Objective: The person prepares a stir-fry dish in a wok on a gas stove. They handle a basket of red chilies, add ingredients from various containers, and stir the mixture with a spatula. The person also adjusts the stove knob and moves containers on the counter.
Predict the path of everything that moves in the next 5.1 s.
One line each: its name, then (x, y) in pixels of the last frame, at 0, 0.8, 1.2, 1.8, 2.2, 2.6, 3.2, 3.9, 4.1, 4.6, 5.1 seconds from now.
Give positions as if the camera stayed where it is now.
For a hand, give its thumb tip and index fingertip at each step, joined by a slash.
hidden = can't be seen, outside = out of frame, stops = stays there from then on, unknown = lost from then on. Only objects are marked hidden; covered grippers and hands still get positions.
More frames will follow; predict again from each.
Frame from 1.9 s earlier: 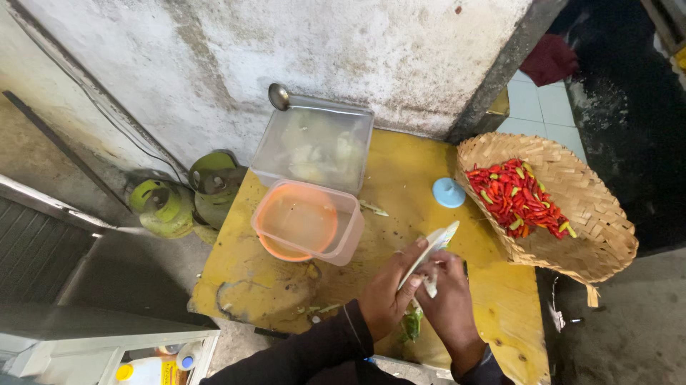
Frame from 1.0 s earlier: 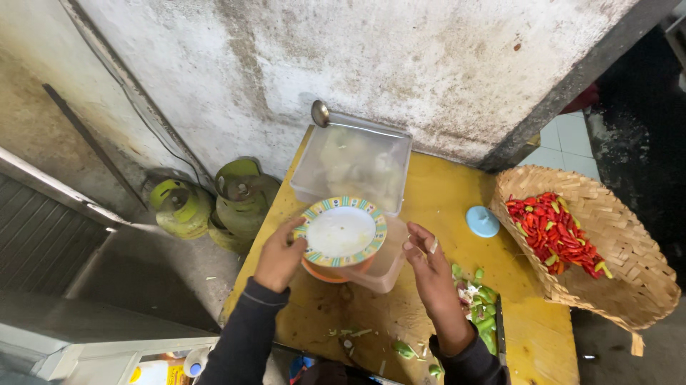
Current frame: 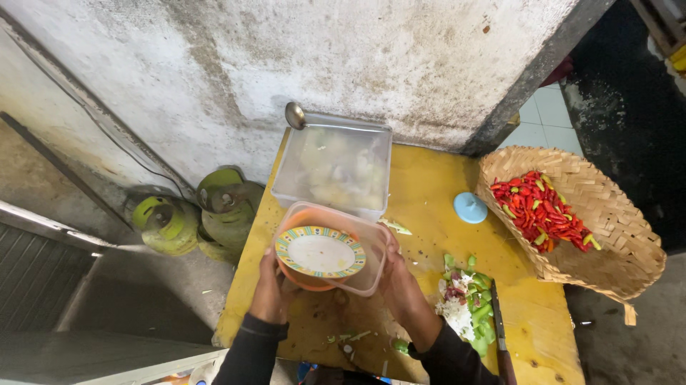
small plate with colorful patterned rim: (320, 252) (345, 257) (345, 257) (345, 257) (345, 257) (345, 257) (345, 257) (345, 257) (345, 257) hidden hidden
translucent pink plastic container: (332, 248) (359, 255) (359, 255) (359, 255) (359, 255) (359, 255) (359, 255) (359, 255) (359, 255) hidden hidden
metal ladle: (317, 123) (317, 123) (363, 144) (407, 238) (412, 259) (357, 269) (286, 340) (286, 340) (286, 340) hidden hidden
woven basket of red chilies: (568, 220) (568, 220) (568, 220) (568, 220) (568, 220) (568, 220) (568, 220) (568, 220) (540, 225) (573, 235) (676, 258)
left hand: (267, 250)/(286, 238) (270, 288)/(264, 267) (316, 280)/(303, 252) (341, 258)/(331, 228) (328, 256)/(316, 231) (309, 251)/(297, 230) (336, 260)/(291, 214) (489, 297)/(458, 238) (462, 257)/(411, 226) (430, 260)/(413, 249) (480, 279)/(486, 268)
right hand: (393, 243)/(375, 225) (391, 162)/(395, 153) (399, 179)/(402, 173) (460, 252)/(446, 234) (462, 257)/(451, 239) (413, 259)/(410, 250) (388, 268)/(400, 223) (506, 267)/(491, 269) (470, 261)/(465, 255) (500, 320)/(508, 296) (518, 380)/(550, 380)

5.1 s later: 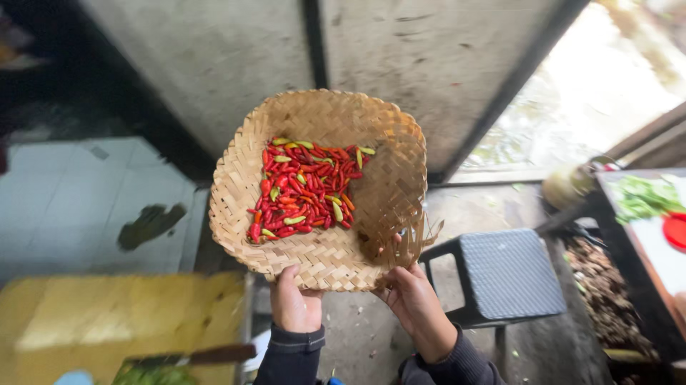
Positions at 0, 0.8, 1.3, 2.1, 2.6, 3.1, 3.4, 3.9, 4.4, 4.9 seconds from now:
woven basket of red chilies: (320, 190) (550, 158) (588, 126) (553, 134) (567, 149) (587, 170) (604, 185) (607, 216) (594, 209) (594, 209)
left hand: (296, 267)/(287, 247) (464, 203)/(469, 198) (510, 161)/(513, 157) (489, 149)/(487, 147) (511, 149)/(511, 150) (539, 168)/(541, 171) (557, 182)/(561, 184) (571, 208)/(569, 211) (579, 169)/(579, 155) (579, 138)/(581, 117)
right hand: (391, 274)/(394, 238) (539, 254)/(539, 242) (547, 215)/(559, 212) (505, 187)/(505, 184) (509, 176)/(510, 177) (525, 182)/(526, 186) (537, 184)/(540, 191) (557, 227)/(554, 230) (571, 181)/(577, 200) (574, 158)/(610, 165)

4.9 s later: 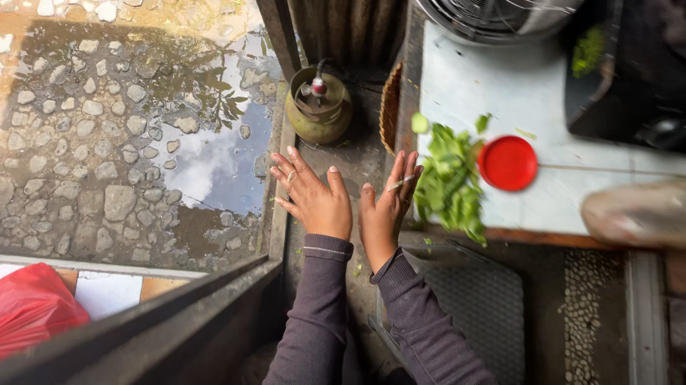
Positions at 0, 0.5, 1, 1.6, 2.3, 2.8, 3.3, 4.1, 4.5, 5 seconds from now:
clear plastic jar: (639, 214) (639, 214) (639, 214) (660, 212) (569, 208) (542, 168) outside outside outside outside
red jar lid: (507, 164) (507, 164) (507, 164) (507, 164) (507, 164) (518, 184) outside outside outside outside
left hand: (333, 169)/(287, 148) (454, 343)/(407, 319) outside/(617, 353) (579, 267)/(588, 219) (571, 237)/(545, 159) (537, 212)/(509, 129) outside outside outside outside
right hand: (367, 186)/(404, 152) (496, 350)/(556, 326) outside (626, 226)/(660, 222) (619, 215)/(613, 190) (531, 178)/(538, 183) outside outside outside outside

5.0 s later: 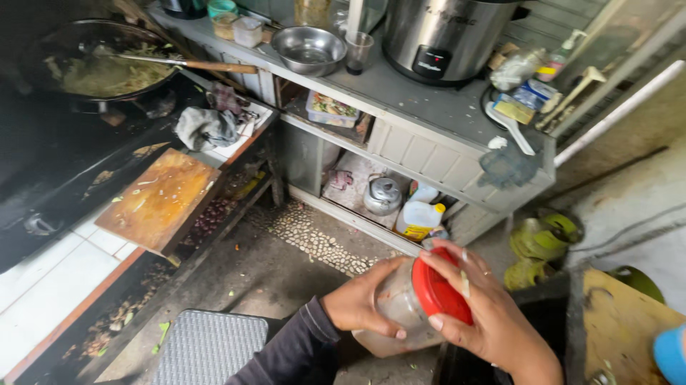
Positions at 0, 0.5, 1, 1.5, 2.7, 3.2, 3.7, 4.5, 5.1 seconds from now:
clear plastic jar: (402, 309) (294, 160) (219, 31) outside outside hidden hidden hidden hidden
red jar lid: (441, 289) (338, 154) (227, 15) outside hidden hidden hidden hidden hidden
metal spatula with wooden handle: (184, 63) (184, 63) (184, 63) (184, 63) (184, 63) (184, 63) (184, 63) (196, 55) (217, 58)
shredded stir-fry vegetables: (109, 74) (109, 74) (109, 74) (109, 74) (109, 74) (109, 74) (109, 74) (109, 74) (115, 55)
left hand: (398, 337)/(407, 258) (326, 213)/(319, 155) (243, 68)/(198, 39) outside outside outside outside (142, 82)/(96, 63) (222, 141)/(218, 133)
right hand: (434, 321)/(430, 258) (332, 164)/(330, 130) (267, 51)/(268, 13) outside outside unknown

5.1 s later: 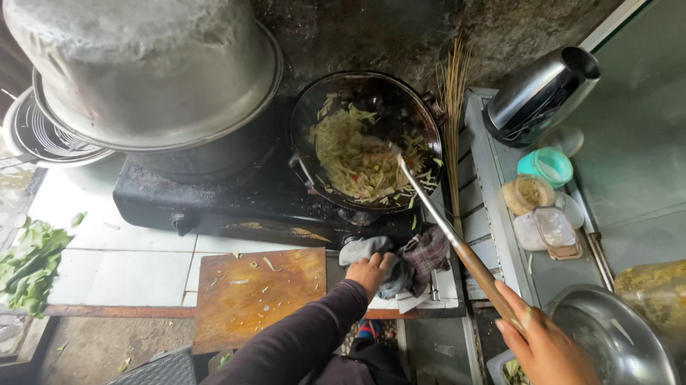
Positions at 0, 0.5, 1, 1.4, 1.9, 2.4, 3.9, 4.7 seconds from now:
metal spatula with wooden handle: (456, 242) (479, 267) (449, 221) (439, 233) (436, 251) (441, 186) (467, 220) (434, 217)
gray cloth: (377, 262) (290, 249) (316, 205) (319, 206) (318, 200) (318, 199) (313, 198) (306, 187)
shredded stir-fry vegetables: (357, 156) (362, 149) (353, 149) (359, 149) (349, 151) (356, 148) (344, 134) (348, 136)
left hand: (375, 276)/(382, 259) (260, 246)/(262, 236) (311, 196)/(304, 191) (306, 203)/(304, 191) (324, 198)/(297, 196) (323, 195)/(304, 191) (319, 196)/(293, 191) (312, 188)/(288, 178)
right hand: (505, 326)/(509, 281) (510, 324)/(508, 283) (465, 254)/(471, 231) (460, 273)/(457, 249) (455, 283)/(453, 250) (450, 230)/(458, 197) (491, 268)/(491, 234) (458, 252)/(453, 233)

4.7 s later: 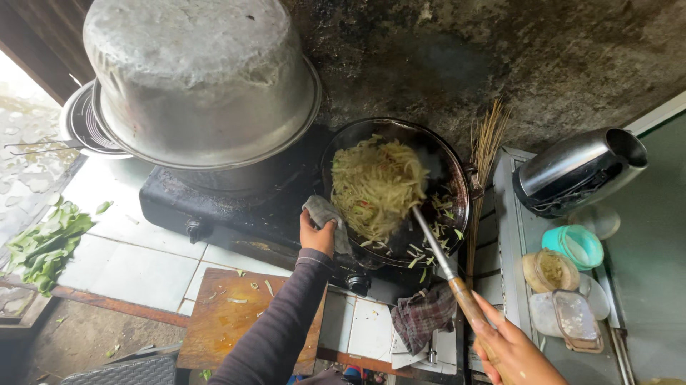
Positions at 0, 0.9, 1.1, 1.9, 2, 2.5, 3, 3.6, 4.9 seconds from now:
metal spatula with wooden handle: (453, 279) (482, 262) (468, 239) outside (551, 348) (502, 270) (438, 279) (466, 305) (600, 356)
shredded stir-fry vegetables: (376, 187) (380, 187) (380, 190) (394, 207) (394, 204) (379, 177) (369, 190) (375, 190) (389, 197)
left hand: (333, 221)/(312, 206) (332, 220)/(313, 206) (332, 221)/(311, 207) (344, 226)/(321, 215) (343, 226)/(329, 215) stops
right hand: (473, 324)/(471, 300) (491, 313)/(505, 274) (476, 285)/(487, 251) outside/(587, 376) outside/(563, 365) (512, 324)/(522, 289) (467, 316)/(456, 300) (484, 359)/(477, 321) outside/(574, 355)

